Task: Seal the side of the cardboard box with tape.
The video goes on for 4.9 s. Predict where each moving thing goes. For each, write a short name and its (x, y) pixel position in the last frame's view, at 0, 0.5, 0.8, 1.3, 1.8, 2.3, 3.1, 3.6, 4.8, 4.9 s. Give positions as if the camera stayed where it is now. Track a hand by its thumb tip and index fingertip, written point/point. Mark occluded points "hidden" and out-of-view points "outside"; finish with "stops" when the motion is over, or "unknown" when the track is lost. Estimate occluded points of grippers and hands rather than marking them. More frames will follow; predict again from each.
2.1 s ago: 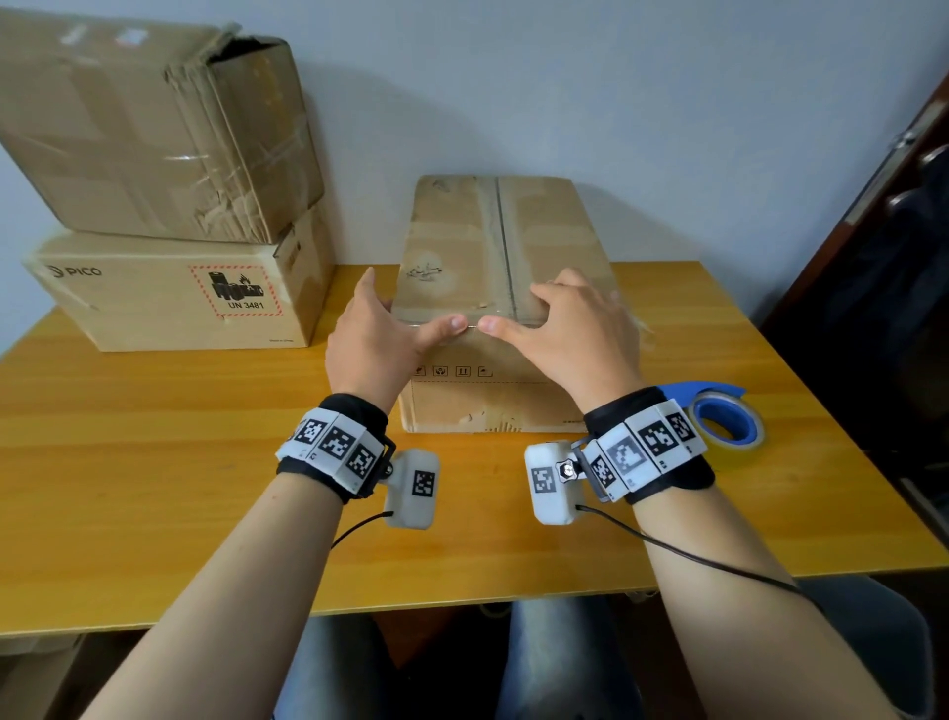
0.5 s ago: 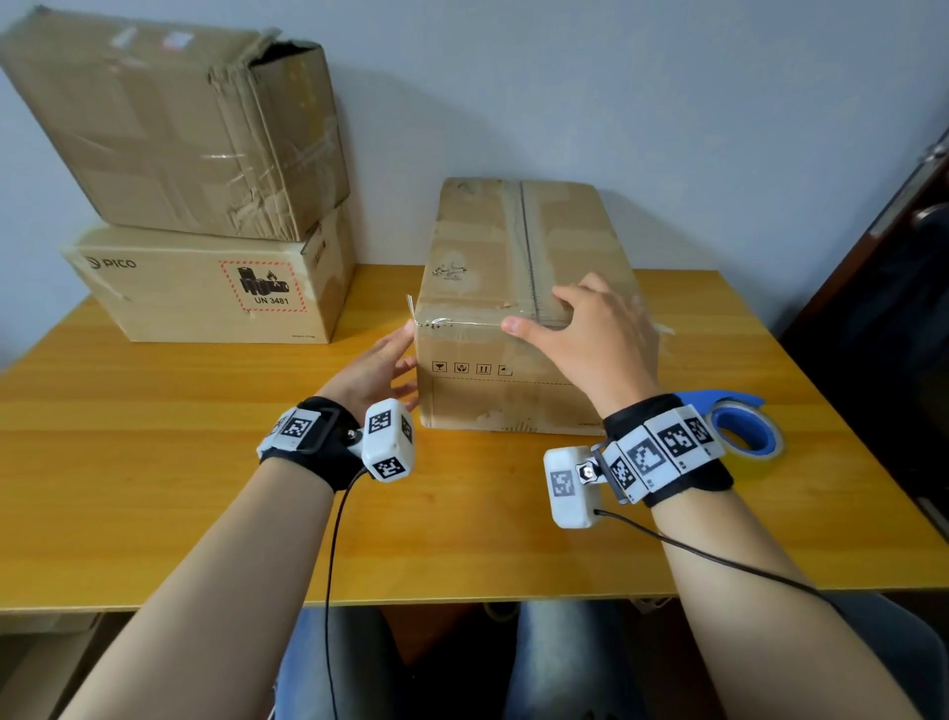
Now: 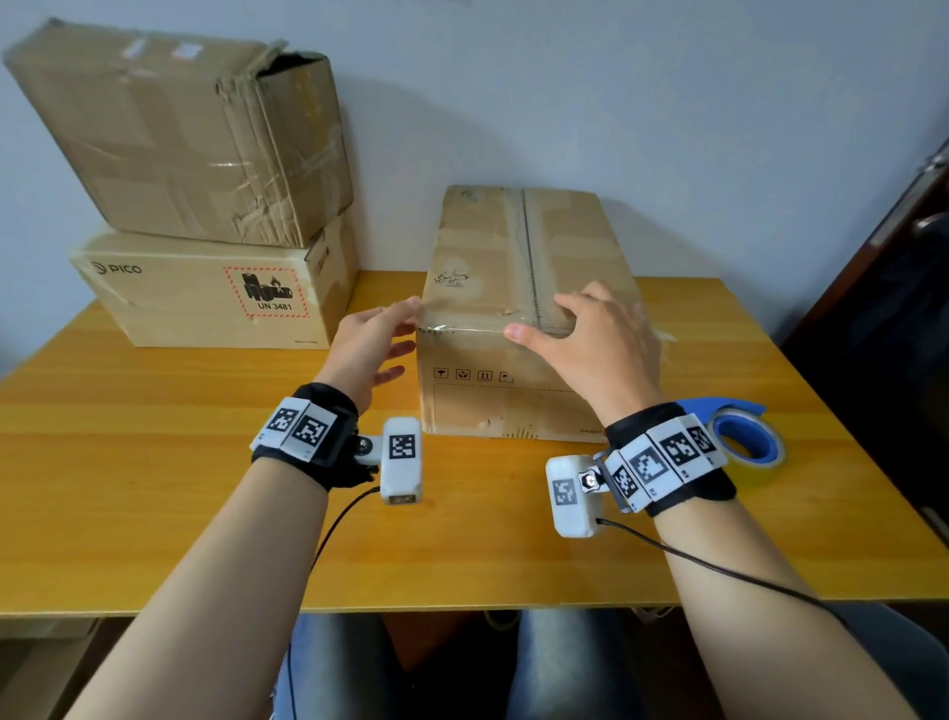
left hand: (418, 298)/(420, 318) (419, 317)/(439, 354) (415, 330)/(412, 331) (413, 320)/(418, 314) (413, 324)/(413, 312) (410, 325)/(411, 308) (411, 313)/(419, 311) (421, 313)/(407, 324) (475, 308)/(459, 307) (468, 306)/(456, 304)
right hand: (506, 322)/(556, 297) (505, 323)/(555, 298) (507, 323)/(554, 298) (508, 323)/(554, 299) (511, 323)/(555, 302) (512, 323)/(555, 302) (514, 323)/(557, 301) (513, 324)/(556, 302) (493, 305)/(557, 303) (499, 304)/(555, 310)

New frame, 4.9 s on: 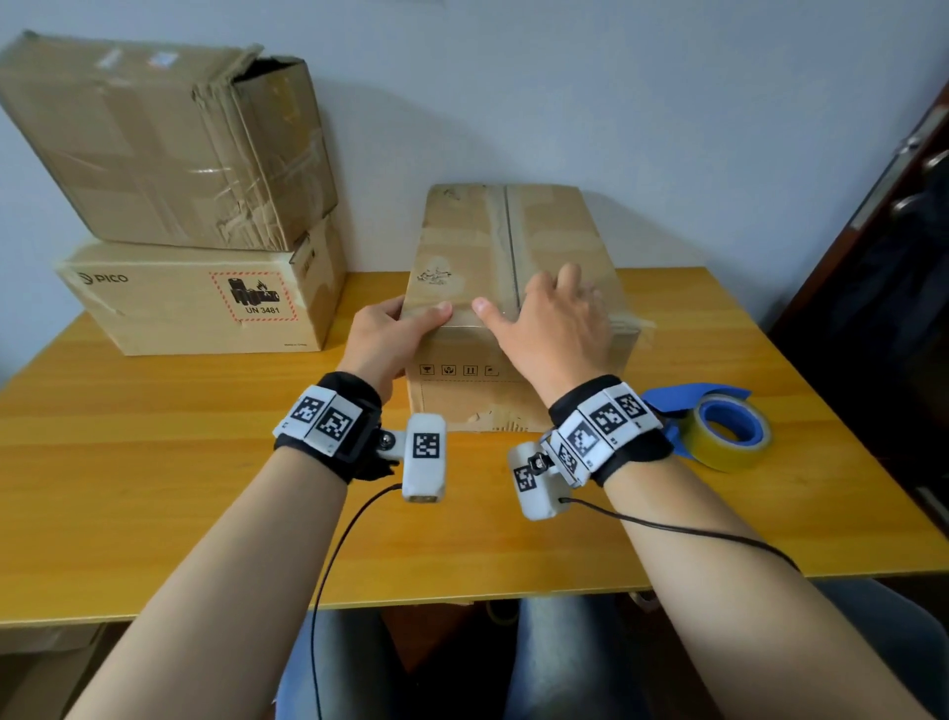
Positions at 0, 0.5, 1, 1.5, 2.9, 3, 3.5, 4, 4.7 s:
left hand: (451, 301)/(439, 300) (442, 300)/(428, 296) (420, 292)/(416, 299) (490, 280)/(519, 262) (576, 305)/(587, 315) (573, 306)/(587, 315) (544, 303)/(562, 288) (507, 305)/(407, 254) (436, 287)/(360, 268)
right hand: (481, 298)/(537, 302) (575, 299)/(609, 284) (606, 301)/(629, 351) (643, 301)/(617, 332) (623, 314)/(619, 326) (620, 316)/(618, 335) (624, 318)/(621, 321) (509, 305)/(608, 255) (581, 299)/(591, 318)

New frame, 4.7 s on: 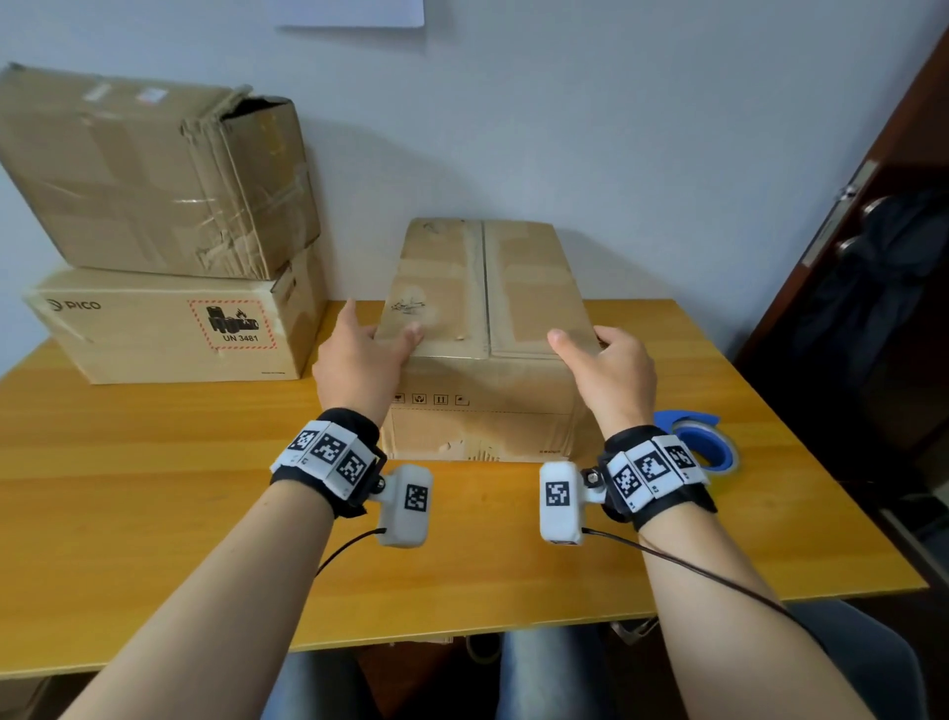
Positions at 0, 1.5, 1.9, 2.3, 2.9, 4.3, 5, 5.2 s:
left hand: (417, 317)/(342, 298) (462, 367)/(440, 333) (407, 360)/(395, 331) (439, 321)/(448, 322) (491, 328)/(494, 341) (556, 346)/(527, 313) (417, 319)/(386, 295) (391, 318)/(397, 303)
right hand: (557, 329)/(567, 347) (481, 363)/(486, 336) (479, 364)/(484, 338) (484, 361)/(487, 339) (562, 366)/(562, 347) (602, 323)/(612, 303) (589, 330)/(598, 318) (611, 329)/(596, 318)

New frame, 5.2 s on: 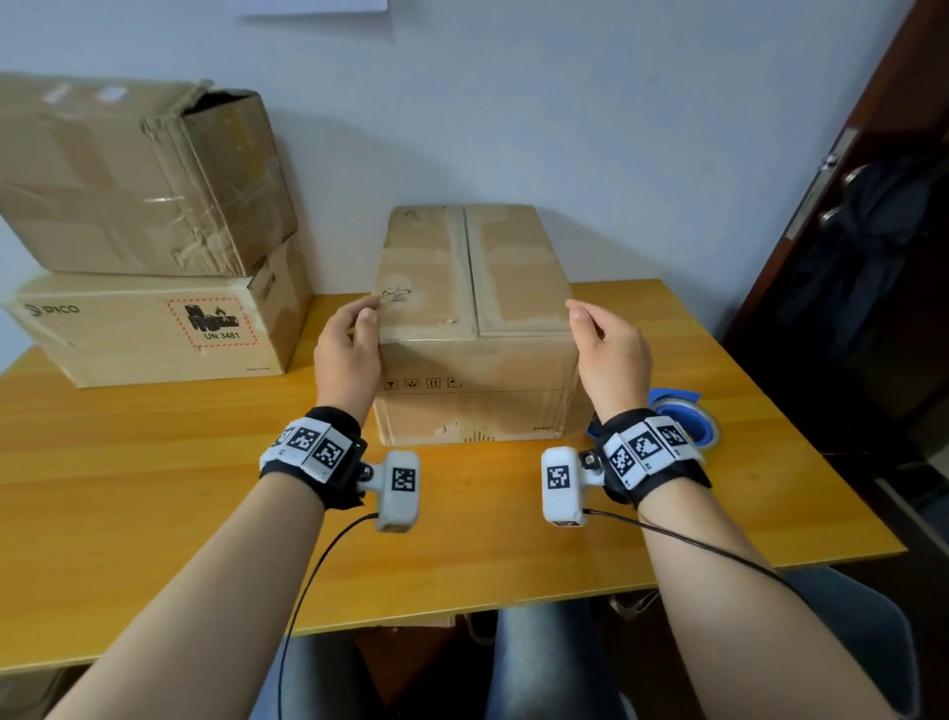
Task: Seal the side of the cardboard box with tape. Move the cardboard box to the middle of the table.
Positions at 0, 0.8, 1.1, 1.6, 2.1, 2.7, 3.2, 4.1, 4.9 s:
cardboard box with red KANS lettering: (473, 321) (477, 325) (493, 328) (489, 313) (556, 308) (613, 289) (621, 263) (630, 270) (630, 270)
worn cardboard box with small white stickers: (147, 178) (147, 178) (147, 178) (147, 178) (147, 178) (147, 178) (147, 178) (147, 178) (120, 176)
left hand: (364, 309)/(371, 293) (396, 319)/(366, 322) (442, 317)/(360, 291) (474, 321)/(428, 288) (470, 290)/(437, 260) (558, 300)/(530, 258) (547, 258)/(536, 240) (362, 145)/(367, 114) (237, 143)/(182, 118)
right hand: (584, 311)/(570, 300) (558, 326)/(583, 358) (501, 350)/(538, 384) (525, 305)/(525, 288) (547, 307)/(563, 313) (580, 284)/(627, 277) (567, 255)/(622, 242) (475, 218)/(495, 226) (396, 181)/(417, 179)

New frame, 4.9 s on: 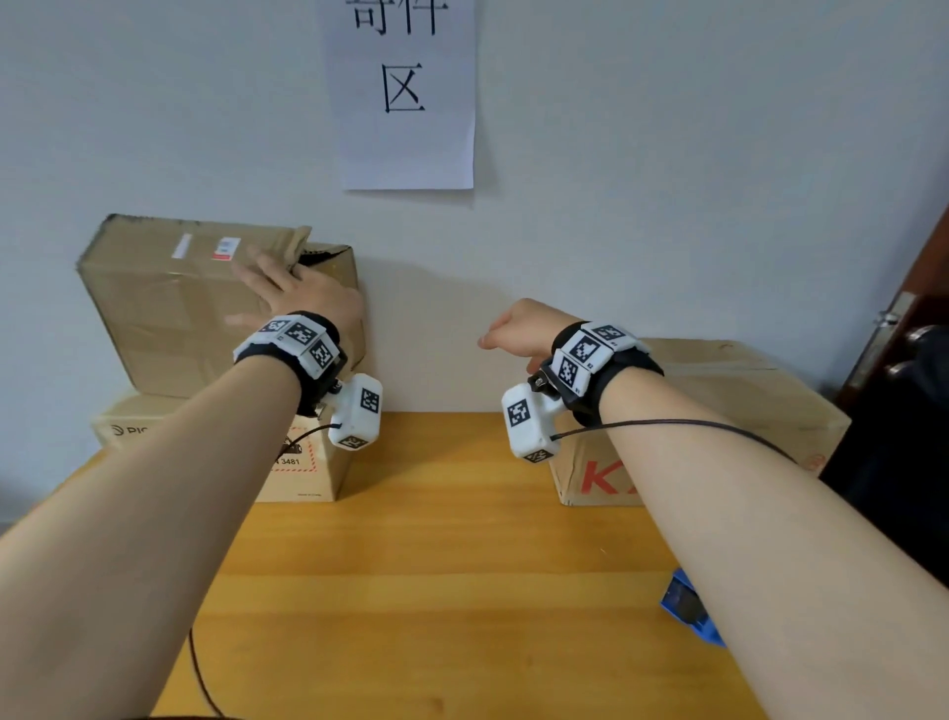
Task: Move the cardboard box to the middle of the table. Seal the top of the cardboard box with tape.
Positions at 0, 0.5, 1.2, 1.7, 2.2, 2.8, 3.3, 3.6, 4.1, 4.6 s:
worn cardboard box with small white stickers: (220, 307) (266, 324) (482, 479) (474, 493) (492, 497) (489, 517) (488, 522) (493, 518) (490, 524) (504, 528)
blue tape dispenser with tape roll: (694, 607) (694, 607) (694, 607) (694, 607) (694, 607) (694, 607) (694, 607) (728, 599) (735, 490) (596, 370)
left hand: (337, 300)/(292, 276) (413, 271)/(363, 291) (520, 401)/(496, 440) (486, 473)/(485, 470) (415, 439)/(415, 389) (407, 475)/(376, 446) (597, 541)/(572, 428) (623, 551)/(583, 466) (626, 506)/(570, 442) (467, 473)/(469, 457)
right hand: (478, 339)/(494, 333) (483, 331)/(495, 333) (565, 428)/(577, 450) (519, 473)/(553, 471) (552, 485)/(555, 439) (588, 471)/(558, 438) (744, 543)/(736, 536) (786, 601)/(774, 562) (759, 529)/(772, 509) (633, 391)/(630, 357)

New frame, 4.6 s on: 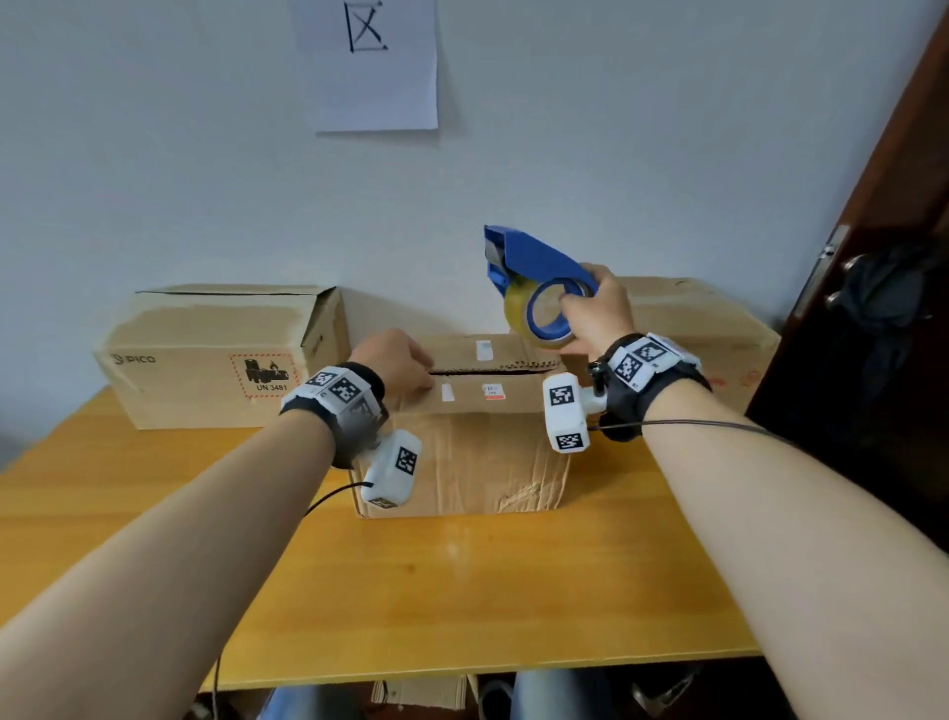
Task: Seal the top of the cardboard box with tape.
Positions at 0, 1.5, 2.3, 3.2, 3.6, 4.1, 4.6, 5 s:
blue tape dispenser with tape roll: (540, 285) (495, 282) (495, 299) (500, 299) (500, 303) (523, 311) (522, 310) (555, 313)
left hand: (427, 377)/(431, 366) (430, 283)/(433, 291) (424, 305)/(426, 315) (423, 304)/(421, 316) (421, 307)/(421, 318) (403, 312)/(402, 322) (402, 313)/(399, 323) (374, 319)/(374, 331)
right hand: (571, 302)/(571, 274) (556, 293)/(538, 246) (552, 300)/(537, 258) (557, 299)/(541, 252) (556, 303)/(542, 256) (578, 311)/(562, 265) (578, 309)/(562, 262) (610, 312)/(594, 267)

